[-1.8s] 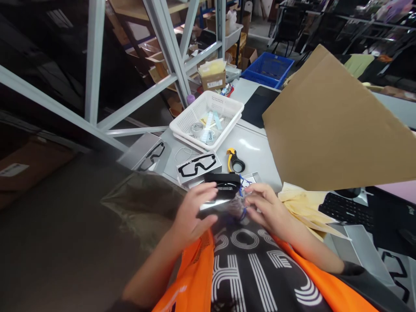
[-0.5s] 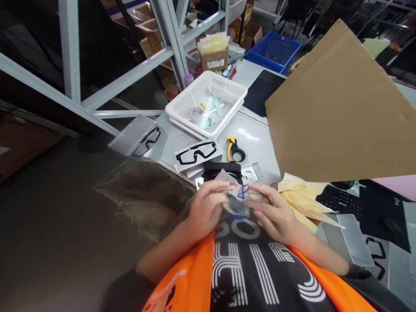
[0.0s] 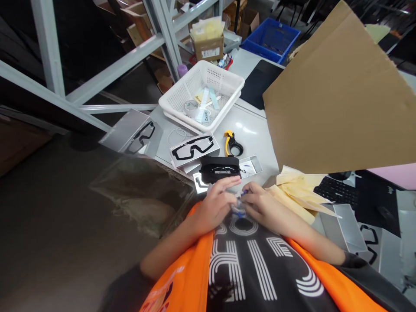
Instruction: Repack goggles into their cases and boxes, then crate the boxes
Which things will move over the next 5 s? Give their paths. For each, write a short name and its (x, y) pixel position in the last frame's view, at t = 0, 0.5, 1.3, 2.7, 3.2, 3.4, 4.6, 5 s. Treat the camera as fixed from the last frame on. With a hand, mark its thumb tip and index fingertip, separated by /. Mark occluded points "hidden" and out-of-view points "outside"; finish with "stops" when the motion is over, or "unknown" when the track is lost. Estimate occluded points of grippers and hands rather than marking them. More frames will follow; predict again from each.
grey pouch with blue drawstring: (237, 201) (230, 210) (216, 197) (220, 209) (219, 214) (219, 216) (229, 210) (229, 222)
clear goggle lens: hidden hidden hidden (234, 214) (232, 227) (228, 227) hidden (241, 222)
left hand: (232, 202)/(236, 207) (227, 230)/(229, 186) (208, 200)/(208, 190) (207, 202)/(211, 194) (205, 203)/(211, 194) unknown
right hand: (244, 206)/(240, 210) (244, 227)/(242, 223) (233, 226)/(227, 204) (253, 251)/(244, 250) (254, 259)/(247, 273) (253, 264)/(236, 273) (256, 213)/(251, 212) (263, 237)/(256, 237)

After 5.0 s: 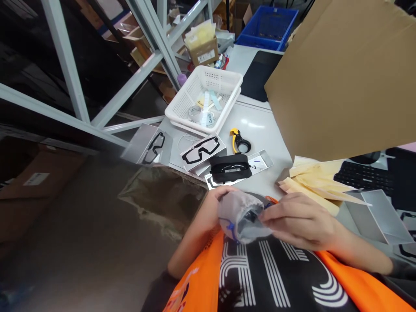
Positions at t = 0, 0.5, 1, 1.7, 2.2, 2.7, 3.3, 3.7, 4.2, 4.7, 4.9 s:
grey pouch with blue drawstring: (240, 217) (242, 204) (252, 201) (262, 193) (261, 194) (267, 195) (269, 197) (277, 203) (278, 205) (265, 195) (260, 195)
clear goggle lens: (252, 216) hidden hidden hidden hidden (271, 188) (274, 191) (284, 194) (287, 195) (288, 187) (289, 187)
left hand: (233, 203)/(240, 197) (233, 211)/(236, 186) (258, 203)/(251, 195) (260, 192)/(253, 186) (251, 194)/(252, 195) (243, 185)/(246, 190) (253, 186)/(259, 184) (258, 187)/(264, 188) (264, 193)/(265, 185) (248, 208)/(246, 163) (226, 176)/(239, 170)
right hand: (274, 229)/(266, 229) (262, 203)/(253, 201) (266, 203)/(258, 200) (276, 193)/(266, 190) (272, 196)/(260, 192) (286, 192)/(278, 194) (289, 193)/(283, 198) (294, 191)/(294, 193) (291, 188)/(295, 190) (296, 184)/(294, 186) (296, 183)/(294, 186)

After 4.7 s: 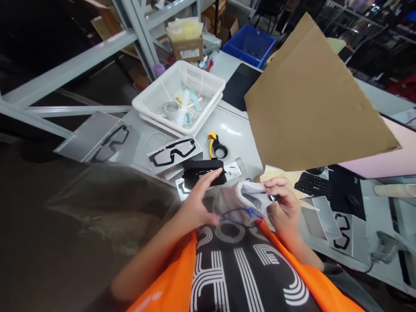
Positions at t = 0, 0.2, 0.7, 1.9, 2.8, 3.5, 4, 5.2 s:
grey pouch with blue drawstring: (239, 205) (233, 205) (210, 196) (179, 157) (178, 152) stops
clear goggle lens: (260, 198) (262, 199) (238, 192) (254, 174) (240, 184) (226, 196) stops
left hand: (221, 222)/(222, 171) (200, 185)/(214, 177) (190, 182)/(189, 183) (160, 152)/(155, 150) (212, 186)/(206, 163) (225, 217)/(218, 179) (220, 218)/(210, 188) (211, 205)/(205, 179)
right hand: (268, 195)/(266, 197) (268, 195)/(266, 198) (247, 195)/(241, 194) (273, 178)/(272, 175) (261, 181)/(261, 181) (249, 189)/(249, 189) (251, 191)/(253, 189) (255, 192)/(252, 191)

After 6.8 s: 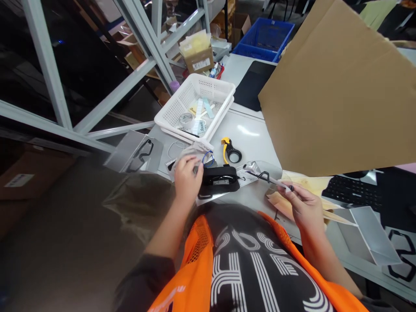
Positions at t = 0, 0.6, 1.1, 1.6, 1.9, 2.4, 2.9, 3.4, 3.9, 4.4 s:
grey pouch with blue drawstring: (195, 153) (183, 163) (187, 169) (189, 168) (191, 166) (199, 163) (201, 163) (199, 165) (196, 167) (193, 164)
clear goggle lens: (263, 176) (263, 180) (232, 177) (224, 179) (225, 179) (229, 181) (227, 180) (226, 184) stops
left hand: (201, 163)/(203, 160) (204, 153)/(203, 153) (205, 175)/(206, 179) (204, 176)/(207, 181) (208, 177)/(209, 181) (210, 181)/(212, 186) (204, 181)/(207, 186) (207, 186)/(209, 191) (204, 181)/(207, 181) (214, 183)/(214, 176)
right hand: (284, 190)/(283, 186) (284, 191)/(281, 188) (252, 187)/(249, 183) (242, 186)/(237, 184) (241, 187)/(236, 185) (242, 187)/(238, 185) (244, 188)/(239, 186) (239, 192)/(235, 190) stops

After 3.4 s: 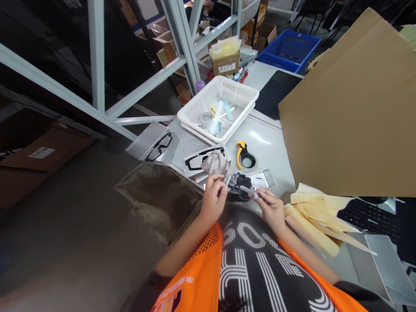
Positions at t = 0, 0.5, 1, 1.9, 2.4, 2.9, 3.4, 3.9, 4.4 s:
grey pouch with blue drawstring: (216, 165) (213, 165) (208, 163) (232, 180) (224, 177) (224, 180) (213, 191) (221, 190) (225, 188)
left hand: (224, 186)/(226, 191) (223, 180)/(225, 181) (229, 184)/(231, 177) (239, 168)/(239, 172) (229, 193)/(216, 181) (228, 193)/(228, 203) (216, 207)/(213, 218) (225, 203)/(223, 214) (225, 198)/(222, 210)

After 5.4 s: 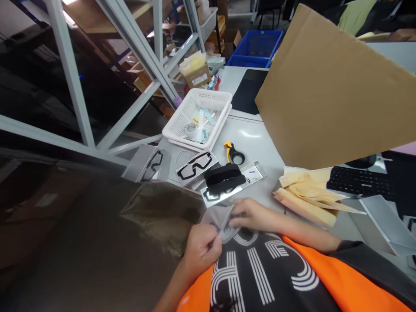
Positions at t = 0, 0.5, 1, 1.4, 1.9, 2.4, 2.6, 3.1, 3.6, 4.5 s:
grey pouch with blue drawstring: (218, 220) (221, 215) (233, 211) (235, 211) (247, 218) (255, 242) (247, 243) (249, 228) (239, 204) hidden
left hand: (217, 231)/(209, 249) (226, 230)/(212, 199) (203, 230)/(206, 238) (204, 267)/(210, 274) outside (258, 227)/(255, 233) (237, 220)/(240, 224) (222, 194)/(223, 188) (218, 197)/(224, 193) (222, 201)/(220, 195)
right hand: (227, 226)/(240, 229) (232, 220)/(236, 224) (263, 198)/(259, 189) (270, 194)/(269, 184) (233, 205)/(236, 192) (246, 224)/(236, 217) (259, 247)/(228, 220) (267, 246)/(237, 208) (251, 213)/(233, 190) (228, 197)/(215, 188)

